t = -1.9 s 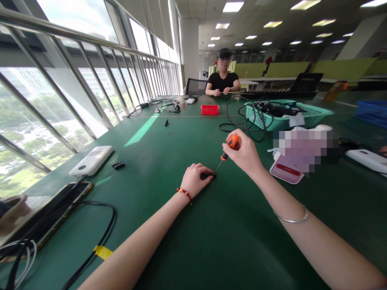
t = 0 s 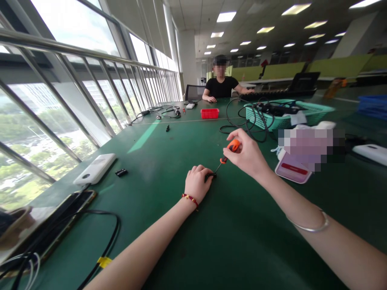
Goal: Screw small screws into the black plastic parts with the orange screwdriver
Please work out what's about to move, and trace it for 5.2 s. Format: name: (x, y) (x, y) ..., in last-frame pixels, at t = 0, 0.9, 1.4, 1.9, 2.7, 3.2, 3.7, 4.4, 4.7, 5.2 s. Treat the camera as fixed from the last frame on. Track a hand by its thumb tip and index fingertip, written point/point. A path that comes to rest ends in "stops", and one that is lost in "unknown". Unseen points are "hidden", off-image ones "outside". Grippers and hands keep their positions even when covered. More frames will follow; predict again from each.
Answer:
right hand: (224, 149)/(228, 143) (221, 151)/(224, 146) (218, 153)/(222, 147) (219, 152)/(223, 143) (227, 147)/(231, 156) (228, 147)/(232, 156) (224, 150)/(229, 151) (220, 151)/(226, 146) (222, 151)/(226, 150) (223, 152)/(227, 152)

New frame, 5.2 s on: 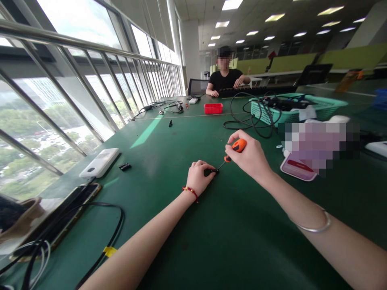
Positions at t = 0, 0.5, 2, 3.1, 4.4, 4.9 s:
orange and black screwdriver: (230, 155) (230, 154) (229, 155) (215, 150) stops
right hand: (226, 147)/(231, 147) (224, 146)/(230, 145) (224, 146)/(231, 154) (212, 149)/(216, 145) (215, 143)/(217, 143) (211, 138)/(217, 144)

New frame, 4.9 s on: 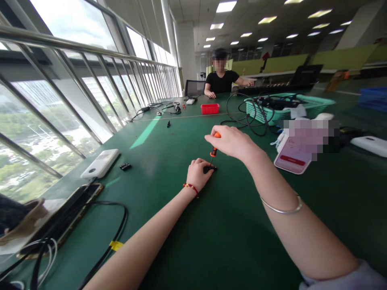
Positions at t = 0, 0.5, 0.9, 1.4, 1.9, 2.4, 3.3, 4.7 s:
right hand: (209, 136)/(214, 142) (209, 135)/(215, 144) (210, 133)/(216, 145) (210, 144)/(212, 141) (203, 143)/(212, 143) (202, 145)/(213, 145) (204, 145)/(213, 143) (205, 138)/(211, 144)

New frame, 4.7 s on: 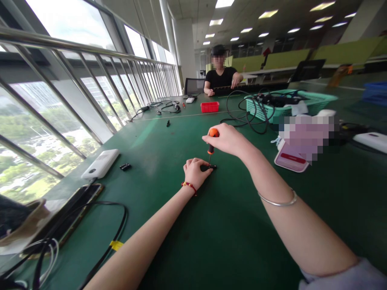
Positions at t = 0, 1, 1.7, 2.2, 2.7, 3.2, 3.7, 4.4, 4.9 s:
orange and black screwdriver: (211, 147) (217, 159) stops
right hand: (204, 137)/(210, 143) (218, 168)/(216, 166) stops

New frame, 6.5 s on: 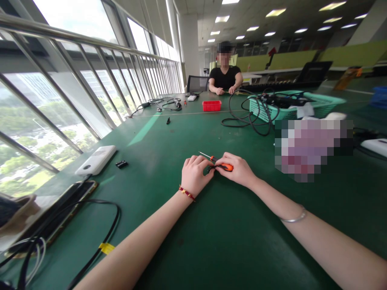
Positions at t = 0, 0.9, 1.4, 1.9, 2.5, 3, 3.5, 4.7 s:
orange and black screwdriver: (217, 161) (222, 155) (223, 155) (222, 158) (222, 159) (222, 159) (222, 159) (235, 148)
small black plastic part: (210, 168) (211, 169) (208, 170) (142, 183) (137, 183) (140, 178) (144, 178) (211, 169)
left hand: (212, 169)/(213, 168) (213, 170)/(213, 169) (212, 173)/(212, 173) (147, 187)/(144, 186) (139, 185)/(135, 185) (141, 180)/(137, 179) (145, 180)/(142, 179) (214, 171)/(215, 170)
right hand: (217, 169)/(216, 167) (221, 163)/(218, 159) (224, 158)/(219, 160) (222, 161)/(218, 163) (223, 161)/(218, 163) (222, 161)/(218, 164) (222, 162)/(218, 163) (236, 137)/(241, 143)

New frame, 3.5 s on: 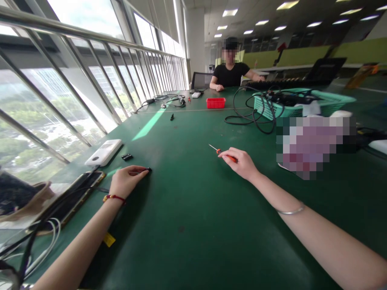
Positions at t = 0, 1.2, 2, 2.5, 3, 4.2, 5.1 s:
orange and black screwdriver: (223, 155) (236, 143) (235, 144) (233, 145) (226, 141) stops
small black plastic part: (148, 170) (212, 165) stops
left hand: (149, 172)/(146, 171) (215, 166)/(216, 165) (216, 166)/(216, 166) (215, 166)/(216, 166) (215, 167)/(215, 165) (213, 166)/(212, 164) (213, 166)/(212, 164)
right hand: (223, 157)/(219, 159) (237, 132)/(242, 138) (235, 134)/(240, 139) (233, 138)/(237, 140) (221, 133)/(226, 137) (222, 134)/(227, 137) (220, 139)/(224, 135)

